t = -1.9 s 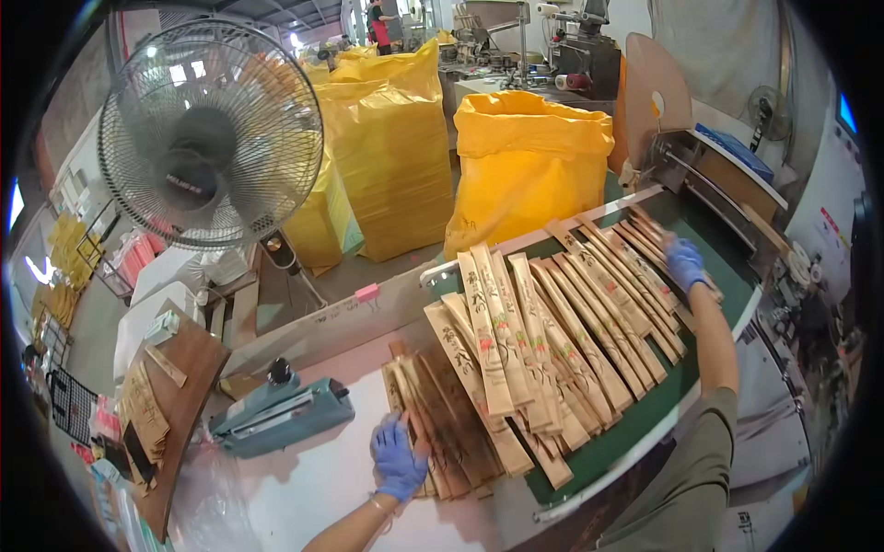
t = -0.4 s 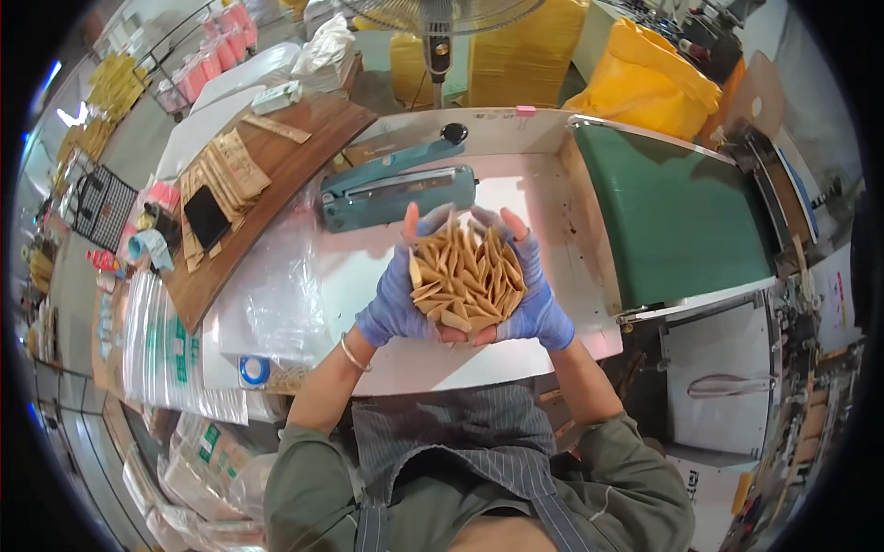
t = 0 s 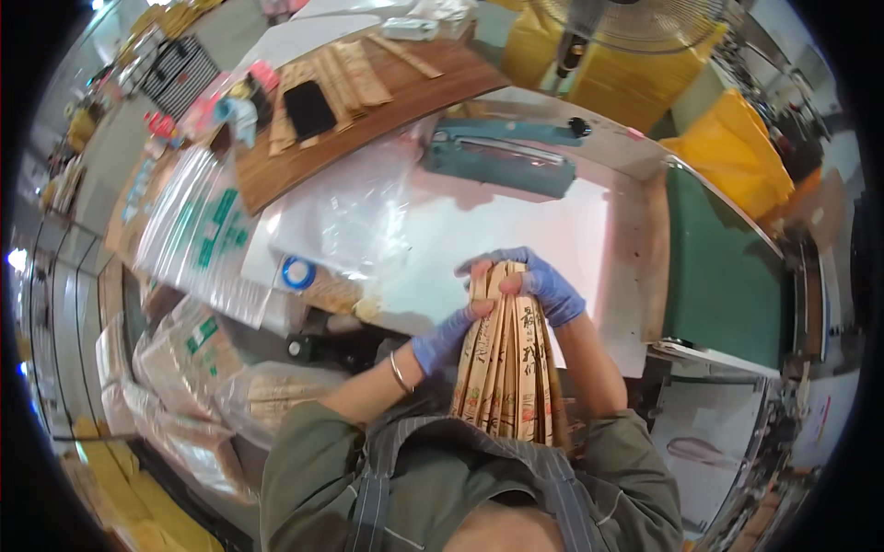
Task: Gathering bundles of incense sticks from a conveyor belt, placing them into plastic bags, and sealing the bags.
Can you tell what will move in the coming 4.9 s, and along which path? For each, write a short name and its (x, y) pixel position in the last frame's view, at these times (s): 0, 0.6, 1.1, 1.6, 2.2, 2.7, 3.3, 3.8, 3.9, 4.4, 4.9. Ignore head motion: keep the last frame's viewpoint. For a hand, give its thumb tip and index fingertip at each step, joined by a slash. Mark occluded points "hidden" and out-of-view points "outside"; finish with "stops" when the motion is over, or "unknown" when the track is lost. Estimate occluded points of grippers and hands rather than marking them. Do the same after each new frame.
bundle of paper-wrapped sticks: (508, 359) (428, 387) (536, 384) (580, 288) (556, 241) (488, 220) (437, 231) stops
clear plastic bag: (345, 214) (361, 245) (533, 361) (574, 278) (556, 244) (487, 222) (437, 231) stops
teal heat sealer: (500, 156) (500, 156) (500, 156) (500, 156) (488, 149) (493, 161) (491, 149) (484, 141) stops
clear plastic bag: hidden hidden (342, 205) (342, 205) (342, 205) (342, 205) (347, 219) (357, 231) (362, 219) (313, 185) (332, 174)
left hand: (493, 300)/(518, 303) (384, 327)/(395, 299) (487, 349)/(527, 320) (526, 273)/(527, 255) (556, 196)/(553, 191) (469, 191)/(466, 191) (337, 235)/(342, 233) (391, 216)/(385, 215) (351, 200)/(347, 203) (295, 164)/(298, 159) (342, 181)/(342, 159)
right hand: (508, 286)/(480, 270) (405, 271)/(386, 272) (555, 403)/(565, 382) (589, 291)/(621, 272) (563, 94)/(566, 92) (568, 142)/(567, 141) (565, 153)/(568, 142) (404, 232)/(409, 222) (422, 220)/(425, 213) (354, 173)/(357, 170) (345, 224)/(357, 187)

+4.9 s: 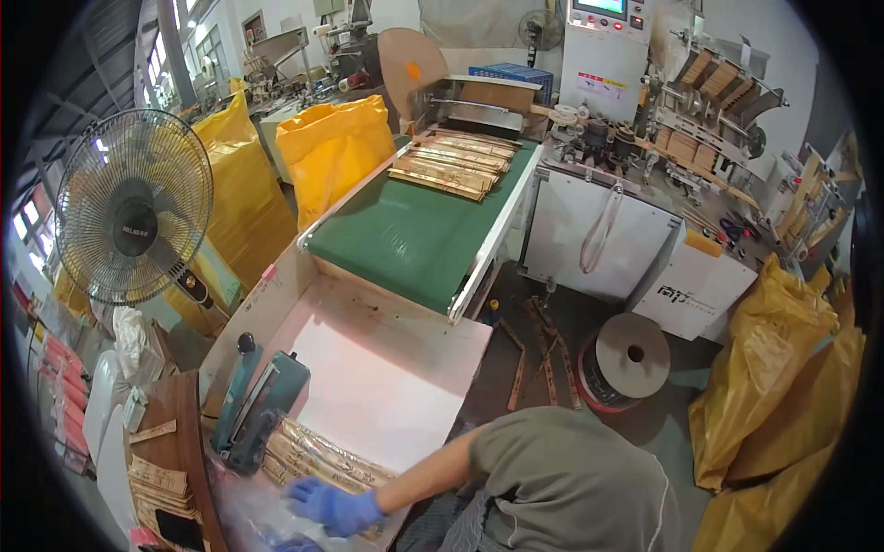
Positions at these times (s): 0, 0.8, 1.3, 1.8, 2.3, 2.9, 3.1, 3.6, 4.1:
bundle of paper-wrapped sticks: (453, 164) (453, 164) (453, 164) (453, 164) (453, 164) (453, 164) (453, 164) (442, 202) (438, 217)
left hand: (286, 515)/(266, 507) (496, 306)/(471, 274) (499, 296)/(475, 274) (511, 269)/(481, 243) (381, 331)/(354, 327) (386, 323)/(363, 320) (384, 325)/(361, 321) (388, 329)/(368, 323) (406, 319)/(385, 312)
right hand: (325, 526)/(295, 506) (539, 160)/(545, 150) (540, 146)/(539, 136) (535, 161)/(543, 155) (524, 181)/(535, 175) (527, 183)/(533, 180) (525, 184)/(532, 181) (500, 152)/(511, 142) (495, 140)/(499, 137)

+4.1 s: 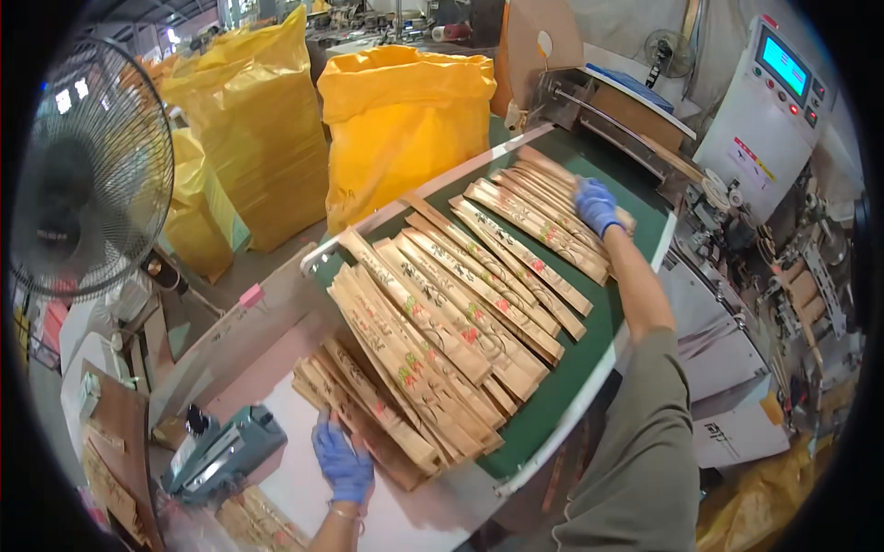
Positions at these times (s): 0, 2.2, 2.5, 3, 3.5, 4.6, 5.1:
bundle of paper-wrapped sticks: (260, 523) (260, 523) (260, 523) (260, 523) (260, 523) (260, 523) outside
clear plastic bag: (260, 523) (260, 523) (260, 523) (260, 523) (260, 523) (260, 523) outside
teal heat sealer: (224, 453) (224, 453) (224, 453) (224, 453) (224, 453) (183, 482) (200, 458)
bundle of paper-wrapped sticks: (449, 324) outside outside outside hidden (312, 549) outside
clear plastic bag: hidden outside outside hidden outside (317, 534) outside
left hand: (361, 433)/(335, 412) outside/(289, 551) outside outside outside (284, 493)/(278, 479) outside/(212, 540)
right hand: (575, 187)/(580, 183) outside outside outside outside (143, 396)/(148, 390) (212, 393)/(212, 392)

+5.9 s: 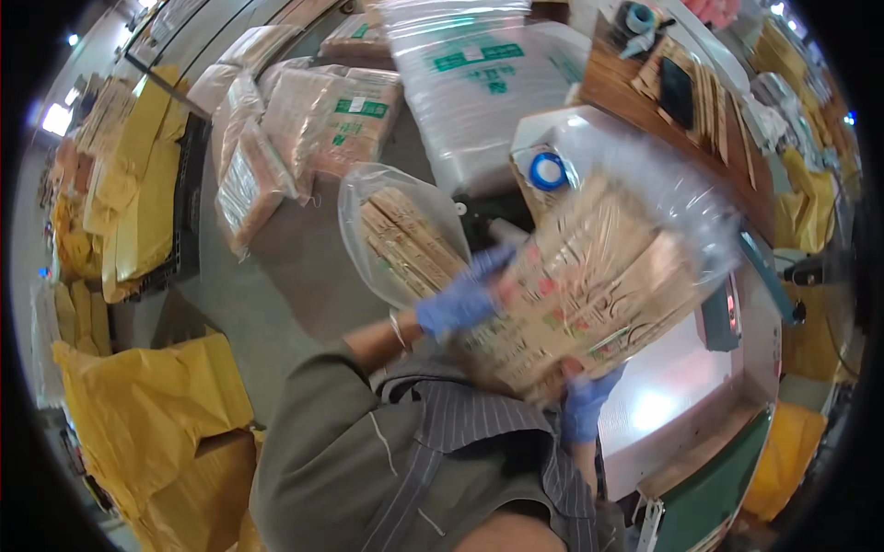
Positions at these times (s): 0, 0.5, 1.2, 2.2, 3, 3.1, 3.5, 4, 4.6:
bundle of paper-wrapped sticks: (587, 283) (413, 242) (471, 254) hidden hidden hidden hidden hidden hidden
clear plastic bag: (587, 283) (407, 241) (467, 250) hidden hidden hidden hidden hidden hidden
large plastic sack of stick packs: (403, 237) (402, 247) (455, 253) (362, 258) (363, 306) (360, 311) (386, 290) (377, 307) (373, 306)
black and yellow bag stitcher: (486, 225) (486, 225) (486, 225) (486, 225) (486, 225) (486, 225) (484, 234) (437, 216) (444, 238)
left hand: (510, 292)/(520, 246) (379, 187)/(393, 186) (385, 212)/(415, 183) (277, 224)/(286, 229) (299, 361)/(298, 375) (304, 361)/(288, 350) (452, 297)/(437, 295) (427, 331)/(419, 320) (456, 307)/(455, 290)
right hand: (568, 363)/(614, 326) (437, 284)/(461, 231) (392, 215)/(407, 191) (466, 263)/(462, 261) (443, 237)/(435, 240) (443, 245)/(434, 248) (492, 256)/(501, 246) (442, 257)/(440, 226) (456, 288)/(472, 231)

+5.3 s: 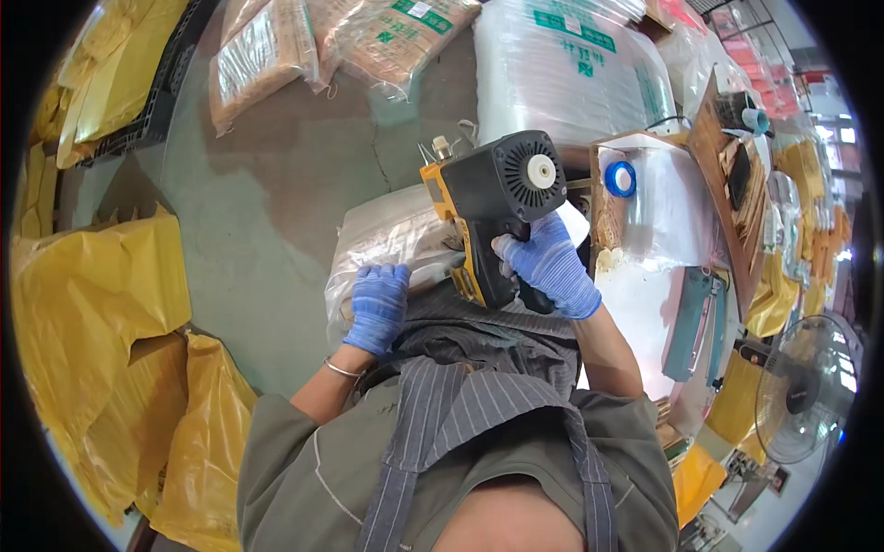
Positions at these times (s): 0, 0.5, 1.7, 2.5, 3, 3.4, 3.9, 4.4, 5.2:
large plastic sack of stick packs: (394, 251) (371, 253) (357, 238) (389, 241) outside hidden hidden hidden (547, 80)
black and yellow bag stitcher: (495, 210) (430, 232) (367, 233) (511, 186) (517, 200) stops
bundle of paper-wrapped sticks: (659, 416) (659, 416) (659, 416) (659, 416) (659, 416) (659, 416) (651, 411) (646, 400) (696, 408)
left hand: (404, 287)/(401, 276) (356, 309)/(356, 295) (366, 259)/(378, 246) (314, 227)/(312, 231) unknown
right hand: (499, 241)/(504, 218) (432, 261)/(436, 238) (393, 247)/(397, 234) (476, 205)/(489, 215) (426, 120)/(428, 98) (666, 194)/(679, 192) (655, 432)/(652, 445) (662, 409)/(654, 397) (692, 403)/(716, 402)

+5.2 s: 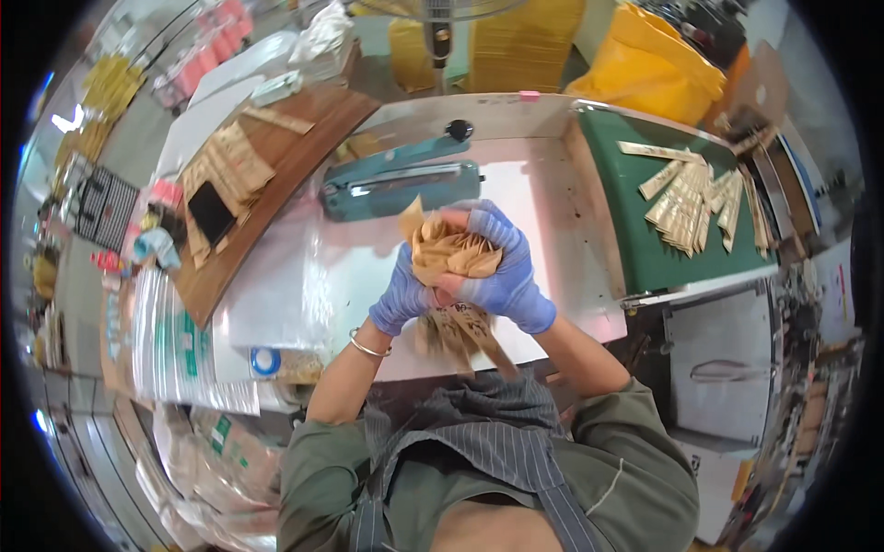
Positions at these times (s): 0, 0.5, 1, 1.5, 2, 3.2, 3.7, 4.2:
bundle of paper-wrapped sticks: (456, 276) (430, 385) (409, 387) (405, 379) (429, 386) (425, 390) (426, 390) (421, 363)
clear plastic bag: (276, 283) (280, 296) (288, 281) (293, 283) (290, 284) (314, 266) (335, 270) (414, 337)
left hand: (457, 284)/(466, 229) (290, 310)/(283, 308) (329, 310)/(328, 321) (334, 322)/(332, 324) (326, 323)/(310, 292) (377, 319)/(370, 286) (386, 311)/(376, 285) (397, 410)/(421, 392)
right hand: (447, 288)/(452, 211) (403, 318)/(395, 322) (366, 320)/(367, 330) (354, 308)/(356, 322) (405, 303)/(399, 317) (388, 307)/(410, 251) (399, 303)/(428, 250) (442, 406)/(455, 359)

